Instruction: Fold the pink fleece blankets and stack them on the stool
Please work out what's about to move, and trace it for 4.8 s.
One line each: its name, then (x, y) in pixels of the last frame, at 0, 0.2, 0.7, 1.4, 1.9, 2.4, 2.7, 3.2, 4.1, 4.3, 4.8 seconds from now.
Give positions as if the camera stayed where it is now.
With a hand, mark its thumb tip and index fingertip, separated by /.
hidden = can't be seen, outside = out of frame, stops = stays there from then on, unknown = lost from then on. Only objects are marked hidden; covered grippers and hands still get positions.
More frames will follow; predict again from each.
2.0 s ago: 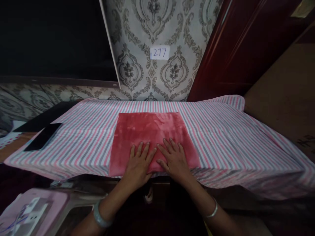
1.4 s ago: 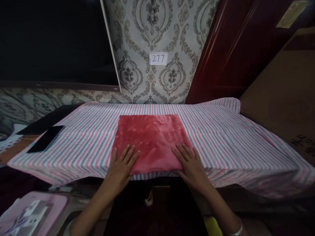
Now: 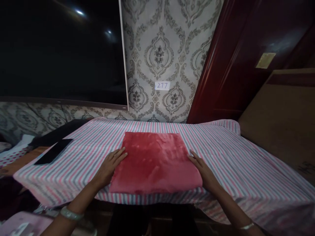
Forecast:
pink fleece blanket: (155, 161) (154, 160) (161, 134) (155, 148) stops
left hand: (114, 167)/(127, 153) (116, 161)/(127, 151) (121, 134)/(121, 132) (132, 143)/(127, 139) (150, 160)/(147, 148) (149, 160)/(146, 149) (151, 138)/(149, 132) (155, 141)/(153, 134) (160, 166)/(160, 155) (160, 165)/(159, 154) (137, 158)/(136, 150)
right hand: (192, 169)/(188, 156) (189, 163)/(182, 155) (201, 134)/(197, 133) (182, 146)/(182, 141) (163, 161)/(164, 150) (164, 161)/(164, 151) (164, 138)/(164, 131) (159, 141)/(160, 135) (163, 152)/(162, 144) (164, 152)/(163, 144) (174, 158)/(173, 150)

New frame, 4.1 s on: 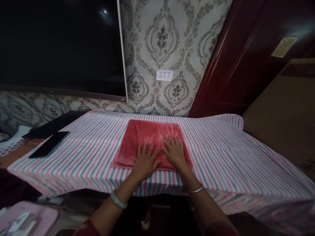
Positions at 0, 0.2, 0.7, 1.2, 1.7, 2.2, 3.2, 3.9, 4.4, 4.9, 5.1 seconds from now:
left hand: (160, 161)/(160, 149) (160, 160)/(159, 149) (136, 153)/(135, 144) (127, 151)/(125, 143) (125, 152)/(120, 157) (123, 152)/(120, 154) (128, 147)/(126, 144) (117, 156)/(120, 153) (123, 157)/(125, 154) (115, 156)/(114, 159) (118, 156)/(116, 159)
right hand: (163, 147)/(163, 138) (164, 146)/(164, 138) (175, 153)/(174, 145) (186, 155)/(187, 147) (190, 157)/(188, 151) (189, 157)/(189, 152) (189, 151)/(189, 143) (190, 158)/(188, 154) stops

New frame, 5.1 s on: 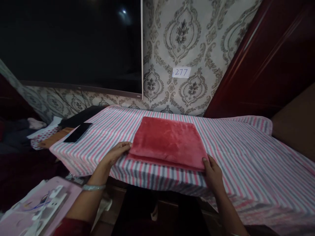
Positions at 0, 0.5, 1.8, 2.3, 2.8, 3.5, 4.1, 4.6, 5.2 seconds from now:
right hand: (203, 157)/(201, 153) (196, 146)/(196, 142) (181, 132)/(184, 126) (183, 132)/(184, 127) (181, 147)/(181, 138) (206, 164)/(204, 159) (206, 169)/(201, 161) (205, 161)/(205, 164) (189, 147)/(191, 137)

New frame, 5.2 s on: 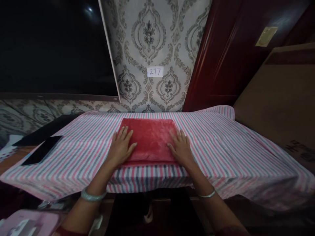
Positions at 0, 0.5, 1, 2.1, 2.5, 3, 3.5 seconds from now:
left hand: (134, 143)/(131, 133) (137, 149)/(134, 139) (149, 147)/(147, 137) (144, 128)/(141, 122) (145, 129)/(141, 124) (129, 140)/(127, 132) (123, 141)/(114, 139)
right hand: (169, 144)/(170, 134) (168, 148)/(169, 140) (152, 147)/(152, 138) (152, 127)/(154, 122) (153, 128)/(155, 123) (172, 142)/(172, 134) (176, 144)/(177, 141)

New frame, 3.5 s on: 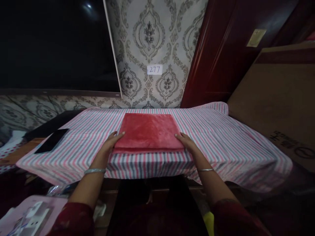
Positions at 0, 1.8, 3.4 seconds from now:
pink fleece blanket: (149, 132) (148, 131) (158, 137)
left hand: (126, 132)/(117, 131) (124, 131)/(120, 126) (131, 136)/(124, 129)
right hand: (174, 134)/(175, 133) (175, 132)/(177, 127) (186, 132)/(183, 125)

